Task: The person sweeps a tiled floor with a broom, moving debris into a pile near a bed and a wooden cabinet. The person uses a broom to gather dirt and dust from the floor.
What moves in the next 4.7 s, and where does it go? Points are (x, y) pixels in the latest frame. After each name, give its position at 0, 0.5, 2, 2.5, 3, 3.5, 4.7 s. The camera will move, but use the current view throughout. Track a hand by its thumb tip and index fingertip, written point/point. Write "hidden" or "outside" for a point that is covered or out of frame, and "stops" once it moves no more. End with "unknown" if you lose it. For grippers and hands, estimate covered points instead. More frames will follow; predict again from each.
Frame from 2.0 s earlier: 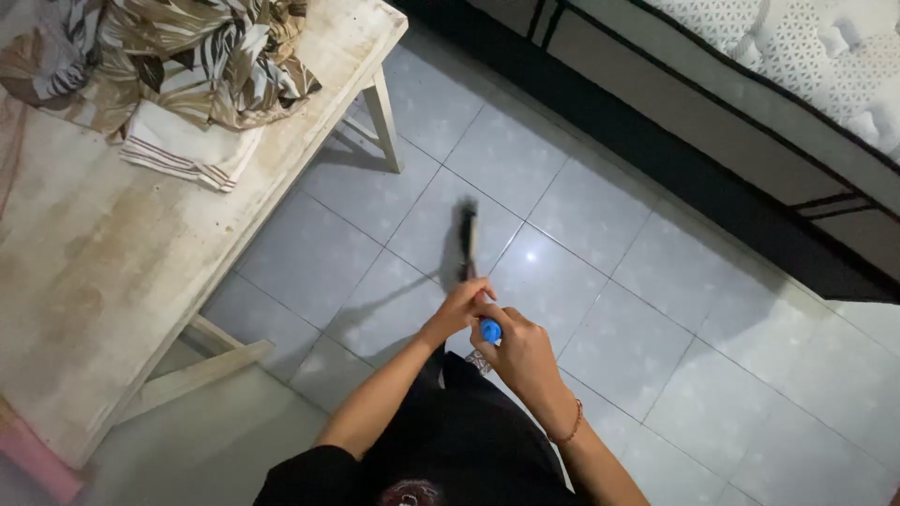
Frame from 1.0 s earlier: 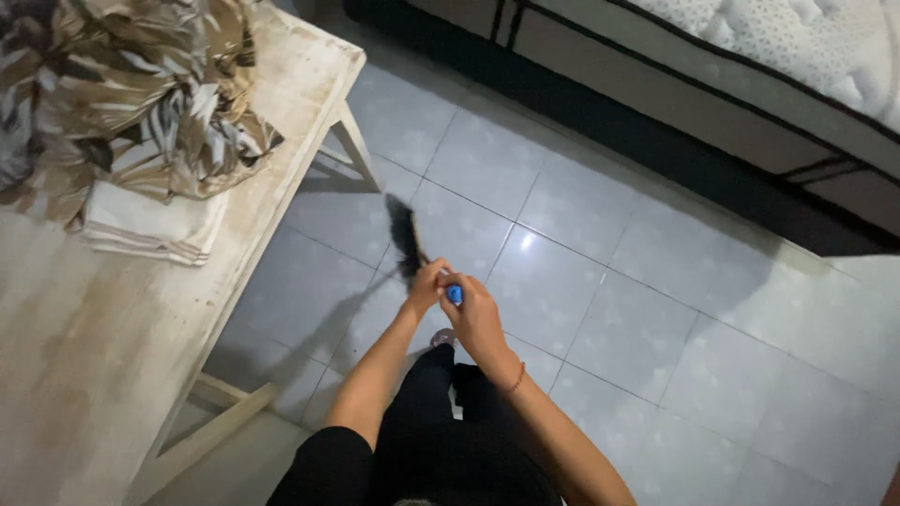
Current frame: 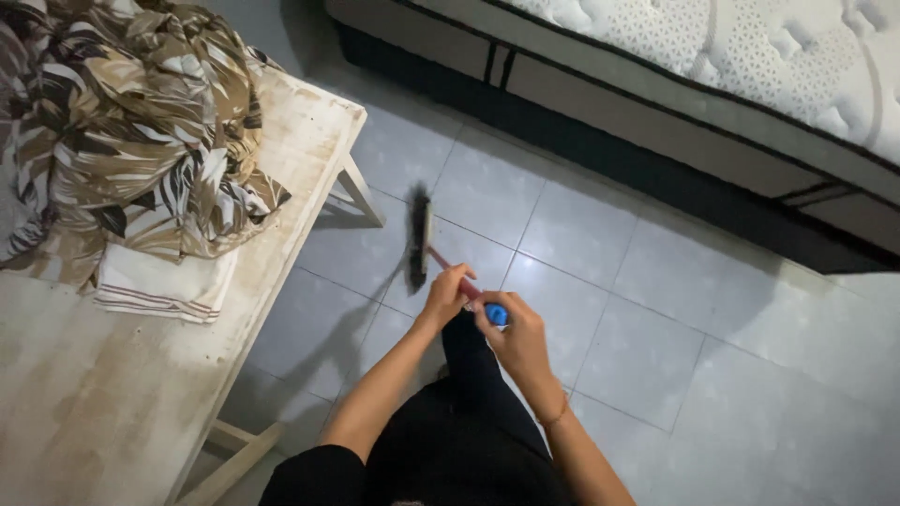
broom with red handle and black bristles: (437, 259) (458, 222) (482, 137) (445, 56) (322, 59) (362, 64) (338, 33)
left hand: (466, 294)/(477, 278) (493, 256)/(496, 253) (508, 200)/(509, 181) (460, 126)/(479, 118) (359, 126)/(362, 123) (393, 136)/(396, 139) (348, 118)/(363, 106)
right hand: (472, 310)/(474, 305) (493, 256)/(496, 253) (492, 158)/(499, 161) (457, 49)/(464, 58) (359, 50)/(364, 45) (375, 52)/(380, 44) (355, 49)/(361, 43)

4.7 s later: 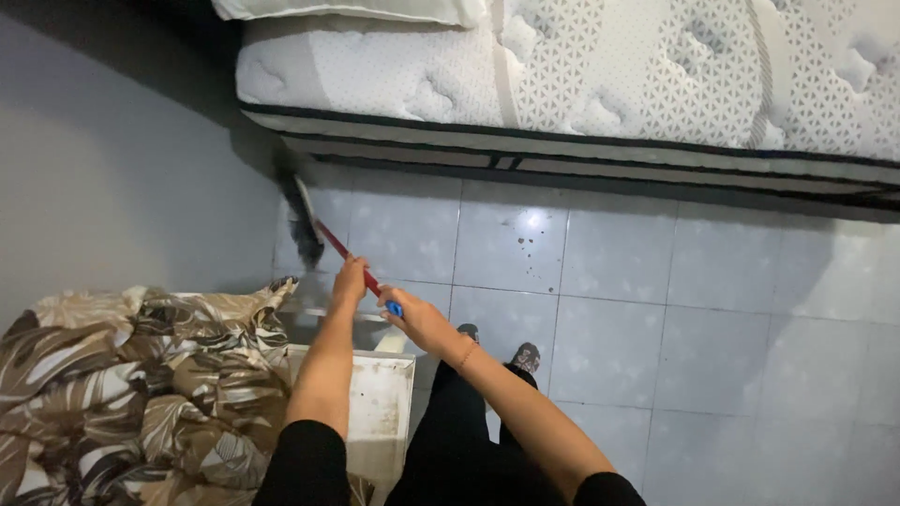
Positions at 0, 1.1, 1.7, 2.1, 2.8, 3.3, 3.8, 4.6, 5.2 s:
broom with red handle and black bristles: (330, 238) (633, 303) (541, 310) (691, 354) (694, 337) (706, 325) (832, 387) (726, 358) (780, 359)
left hand: (363, 285)/(373, 263) (600, 351)/(614, 350) (536, 339)/(552, 326) (652, 389)/(662, 383) (661, 361)/(655, 351) (682, 345)/(677, 339) (807, 424)/(799, 405) (695, 392)/(711, 391) (739, 383)/(768, 374)
right hand: (379, 315)/(381, 302) (679, 400)/(655, 401) (636, 358)/(615, 375) (715, 416)/(694, 442) (806, 390)/(782, 417) (770, 378)/(762, 409) (876, 447)/(852, 482) (802, 429)/(786, 459) outside/(864, 451)

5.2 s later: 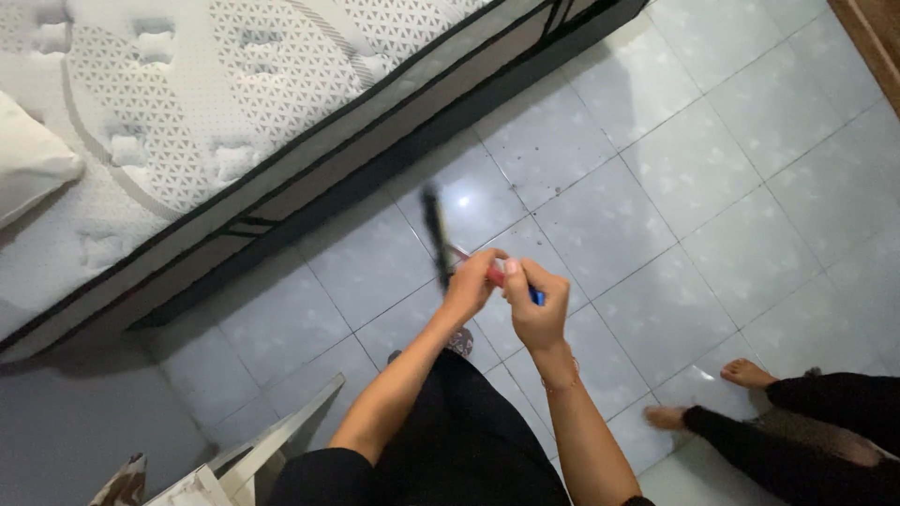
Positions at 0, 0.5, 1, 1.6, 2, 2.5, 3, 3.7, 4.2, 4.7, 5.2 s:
broom with red handle and black bristles: (457, 254) (413, 248) (520, 205) (414, 295) (387, 316) (492, 242) (482, 265) (442, 309) (537, 248) (477, 267) (550, 215)
left hand: (493, 281)/(507, 256) (452, 262)/(464, 248) (530, 238)/(545, 236) (463, 303)/(470, 289) (431, 317)/(437, 312) (520, 275)/(525, 271) (526, 296)/(536, 283) (496, 327)/(499, 322) (551, 295)/(555, 286) (501, 311)/(507, 306) (556, 260)/(558, 253)
right hand: (510, 260)/(507, 298) (473, 242)/(472, 271) (532, 231)/(531, 266) (503, 258)/(498, 294) (436, 305)/(444, 333) (492, 282)/(498, 314) (555, 279)/(549, 321) (499, 315)/(502, 344) (517, 307)/(533, 343) (481, 301)/(499, 335) (533, 253)/(543, 286)

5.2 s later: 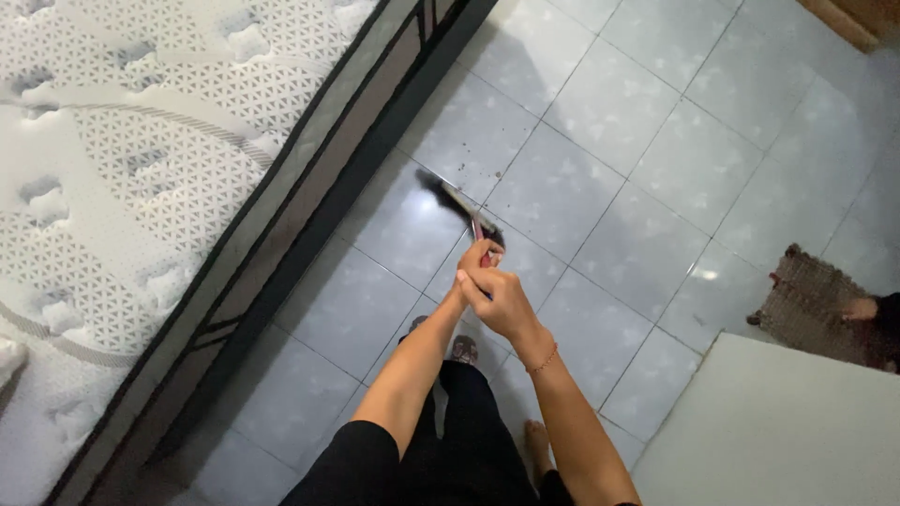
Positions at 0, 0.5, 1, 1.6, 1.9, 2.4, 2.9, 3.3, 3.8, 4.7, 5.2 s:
broom with red handle and black bristles: (475, 225) (438, 281) (482, 222) (491, 329) (523, 254) (588, 300) (592, 286) (591, 260) (671, 271) (659, 195) (738, 217)
left hand: (504, 257)/(504, 249) (494, 295)/(494, 292) (513, 250)/(514, 247) (544, 340)/(541, 334) (548, 282)/(560, 276) (627, 324)/(637, 311) (606, 299)/(601, 295) (600, 289)/(614, 278) (673, 312)/(694, 299) (650, 242)/(667, 235) (736, 263)/(744, 257)
right hand: (464, 277)/(484, 303) (463, 281)/(475, 315) (475, 282)/(492, 312) (545, 297)/(537, 329) (552, 285)/(547, 318) (710, 294)/(692, 335) (630, 293)/(627, 324) (668, 289)/(656, 322) (831, 306)/(801, 339) (767, 217)/(752, 247) (871, 209)/(845, 240)

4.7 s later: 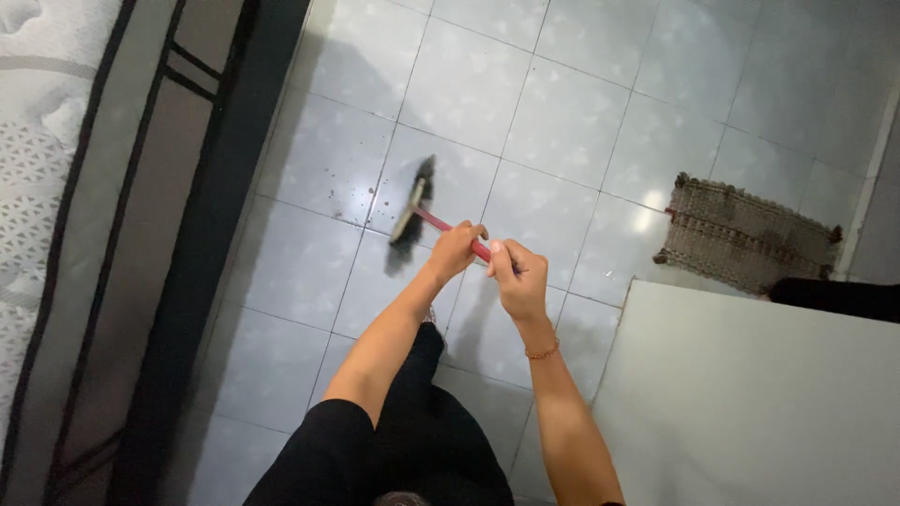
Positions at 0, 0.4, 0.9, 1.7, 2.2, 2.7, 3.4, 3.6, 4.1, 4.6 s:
broom with red handle and black bristles: (433, 221) (490, 236) (482, 240) (647, 259) (630, 250) (533, 224) (534, 262) (507, 236) (480, 328) (456, 400)
left hand: (473, 252)/(485, 240) (536, 264)/(542, 256) (521, 270)/(522, 264) (678, 279)/(686, 263) (657, 252)/(643, 243) (576, 216)/(567, 201) (567, 247)/(571, 242) (545, 228)/(543, 220) (520, 289)/(516, 281) (484, 357)/(473, 353)
right hand: (494, 244)/(490, 278) (553, 230)/(539, 268) (517, 247)/(512, 277) (767, 240)/(749, 279) (655, 252)/(663, 268) (633, 206)/(629, 237) (606, 260)/(627, 290) (591, 251)/(613, 282) (576, 330)/(577, 334) (518, 387)/(517, 384)

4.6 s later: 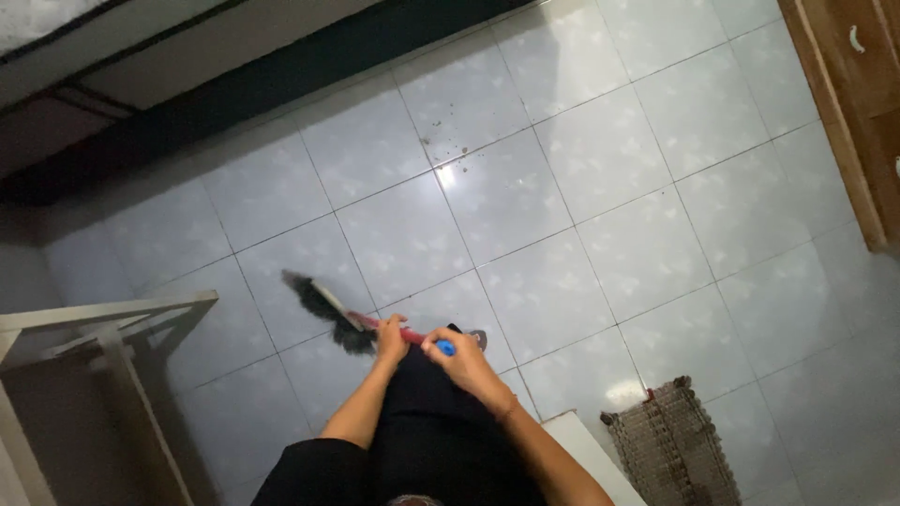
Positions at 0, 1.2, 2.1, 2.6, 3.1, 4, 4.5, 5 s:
broom with red handle and black bristles: (368, 322) (342, 268) (454, 144) (315, 196) (302, 211) (440, 128) (280, 203) (263, 233)
left hand: (417, 325)/(412, 315) (396, 294)/(404, 270) (472, 195)/(484, 188) (370, 249)/(389, 219) (354, 243)/(362, 226) (456, 179)/(461, 178) (347, 242)/(354, 226) (344, 253)/(348, 235)
right hand: (424, 348)/(425, 346) (391, 295)/(388, 289) (427, 230)/(420, 217) (346, 228)/(351, 224) (346, 230)/(343, 224) (406, 208)/(402, 201) (308, 219)/(309, 212) (309, 240)/(304, 233)

